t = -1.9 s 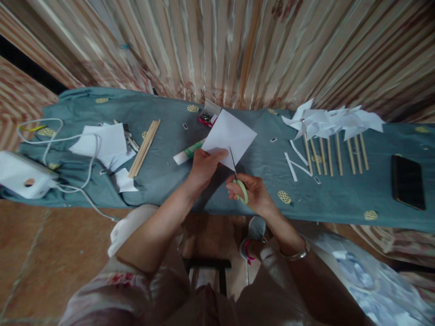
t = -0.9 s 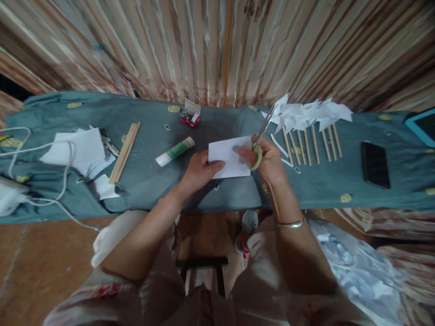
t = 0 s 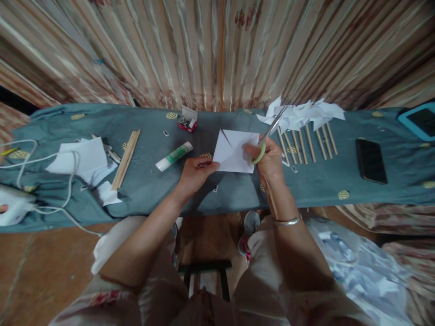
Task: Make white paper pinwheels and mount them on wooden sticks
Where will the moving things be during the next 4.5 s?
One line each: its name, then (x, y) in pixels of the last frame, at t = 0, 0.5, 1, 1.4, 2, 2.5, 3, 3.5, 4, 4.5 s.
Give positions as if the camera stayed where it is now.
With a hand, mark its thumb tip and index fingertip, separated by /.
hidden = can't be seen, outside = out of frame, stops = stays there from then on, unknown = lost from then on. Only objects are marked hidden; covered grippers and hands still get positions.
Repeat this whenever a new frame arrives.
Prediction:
white paper square: (236, 151) (241, 146) (234, 141) (223, 150) (226, 176) (223, 182) (224, 184) (224, 182) stops
scissors with light green handles: (264, 139) (271, 134) (263, 137) (252, 138) (246, 147) (234, 154) (237, 153) stops
left hand: (220, 164)/(219, 167) (219, 162)/(218, 164) (226, 158)/(220, 161) (211, 146)/(210, 147) (218, 167)/(220, 173) (221, 166)/(222, 169) (216, 167)/(219, 169) (214, 170)/(217, 172) (208, 171)/(211, 174) (203, 172)/(206, 173)
right hand: (243, 143)/(251, 142) (249, 139)/(257, 137) (242, 139)/(252, 142) (233, 141)/(242, 143) (227, 161)/(232, 149) (219, 166)/(224, 155) (221, 166)/(227, 154) stops

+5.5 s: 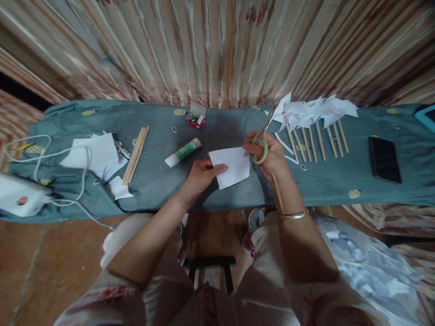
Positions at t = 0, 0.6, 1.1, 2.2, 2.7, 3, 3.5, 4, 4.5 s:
white paper square: (230, 167) (220, 138) (203, 130) (208, 131) (207, 131) (207, 130) (205, 131) (207, 131) (208, 134)
scissors with light green handles: (262, 138) (251, 143) (233, 161) (224, 173) stops
left hand: (230, 167)/(226, 165) (220, 141)/(214, 140) (211, 137)/(203, 134) (213, 138)/(204, 143) (213, 138)/(205, 143) (212, 138)/(205, 140) (210, 138)/(203, 142) (212, 142)/(204, 146) (213, 143)/(205, 147)
right hand: (242, 144)/(247, 137) (232, 148)/(237, 147) (227, 164)/(222, 169) (215, 182)/(217, 185) stops

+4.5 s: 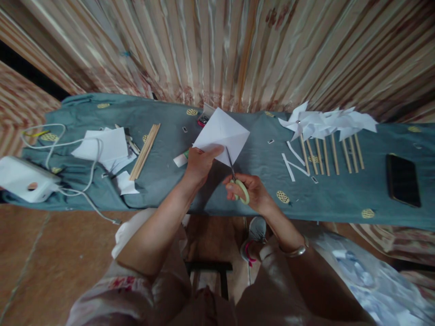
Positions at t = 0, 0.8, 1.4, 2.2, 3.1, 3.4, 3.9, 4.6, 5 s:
white paper square: (222, 137) (221, 137) (223, 137) (222, 138) (212, 133) (220, 141) (239, 165) (253, 160) (262, 154)
scissors with light green handles: (234, 178) (234, 178) (234, 178) (234, 178) (240, 180) (271, 160) (273, 156) (287, 151) (298, 149)
left hand: (226, 146)/(216, 150) (227, 147)/(218, 150) (227, 149)/(218, 151) (226, 149)/(219, 150) (218, 143)/(210, 139) (225, 148)/(217, 143) (239, 168)/(238, 162) (241, 170)/(239, 170) (239, 167)/(237, 168)
right hand: (222, 187)/(224, 189) (222, 187)/(225, 188) (222, 186)/(226, 188) (222, 185)/(226, 188) (232, 190)/(234, 192) (256, 163)/(256, 165) (250, 164)/(259, 155) (265, 156)/(272, 151) (276, 152)/(286, 147)

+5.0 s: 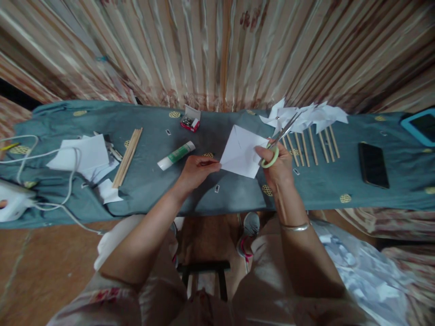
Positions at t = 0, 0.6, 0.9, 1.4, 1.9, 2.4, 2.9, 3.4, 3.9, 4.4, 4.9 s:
white paper square: (243, 151) (236, 147) (222, 149) (199, 135) (201, 136) (202, 136) (203, 136) (202, 135) (200, 135) (202, 136) (205, 138)
scissors with light green handles: (275, 144) (265, 142) (251, 146) (224, 176) stops
left hand: (222, 166)/(221, 167) (240, 166)/(234, 161) (225, 155)/(220, 150) (205, 142)/(200, 139) (206, 143)/(202, 141) (208, 144)/(203, 142) (208, 145)/(202, 142) (207, 144)/(202, 142) (206, 145)/(201, 143) (206, 148)/(202, 147) (208, 150)/(205, 148)
right hand: (255, 149)/(264, 143) (244, 145)/(254, 145) (236, 146)/(239, 148) (217, 182)/(216, 187) (213, 184)/(215, 189) (212, 183)/(216, 189) (211, 186)/(216, 190) (210, 187)/(215, 189) (208, 189)/(215, 188) (209, 188)/(215, 189) (208, 185)/(215, 187)

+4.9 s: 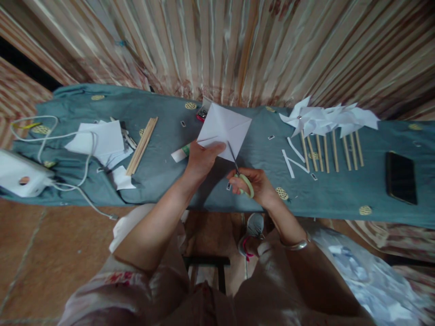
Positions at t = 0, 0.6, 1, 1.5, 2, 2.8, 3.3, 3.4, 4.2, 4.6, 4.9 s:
white paper square: (224, 131) (226, 134) (227, 135) (225, 133) (225, 133) (217, 130) (228, 156) (233, 160) (237, 170) stops
scissors with light green handles: (238, 172) (238, 172) (238, 172) (238, 172) (238, 171) (242, 175) (263, 162) (264, 164) (267, 163) (261, 160) (261, 160)
left hand: (226, 145)/(222, 142) (228, 146)/(222, 145) (228, 147)/(224, 146) (228, 147)/(222, 145) (227, 147)/(222, 145) (221, 143)/(216, 138) (228, 165)/(226, 158) (229, 169)/(227, 163) (223, 168)/(232, 164) (231, 178)/(237, 169) (231, 180)/(237, 169)
right hand: (225, 181)/(230, 184) (226, 180)/(230, 183) (226, 181)/(230, 183) (226, 181)/(230, 183) (225, 181)/(231, 183) (230, 189)/(235, 187) (260, 169)/(265, 157) (263, 169)/(268, 156) (266, 170)/(269, 159) (260, 166)/(255, 161) (249, 165)/(246, 158)

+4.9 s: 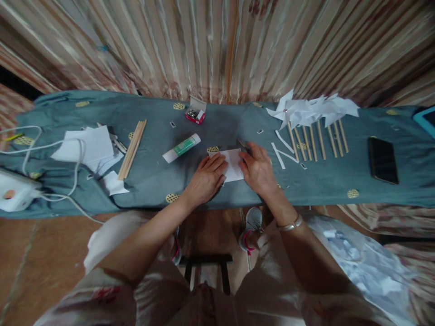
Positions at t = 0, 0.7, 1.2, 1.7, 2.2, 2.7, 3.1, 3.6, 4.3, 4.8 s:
green and white glue stick: (182, 148) (182, 148) (182, 148) (182, 148) (183, 148) (202, 146) (213, 148) (233, 143) (247, 146) (247, 149)
white glue stick cap: (169, 156) (169, 156) (169, 156) (169, 157) (170, 156) (187, 159) (197, 160) (190, 156) (183, 152) (183, 152)
left hand: (224, 177)/(229, 165) (225, 177)/(230, 165) (222, 181)/(217, 158) (175, 160)/(173, 151) (177, 157)/(175, 153) (197, 151)/(198, 162) (204, 153)/(205, 168) (188, 150)/(195, 143) (224, 179)/(227, 164) (231, 192)/(233, 171)
right hand: (241, 160)/(237, 154) (240, 160)/(235, 152) (238, 160)/(239, 148) (235, 155)/(236, 141) (218, 154)/(218, 142) (201, 151)/(201, 149) (212, 147)/(212, 146) (233, 139)/(231, 146) (245, 141)/(244, 146) (235, 153)/(242, 155)

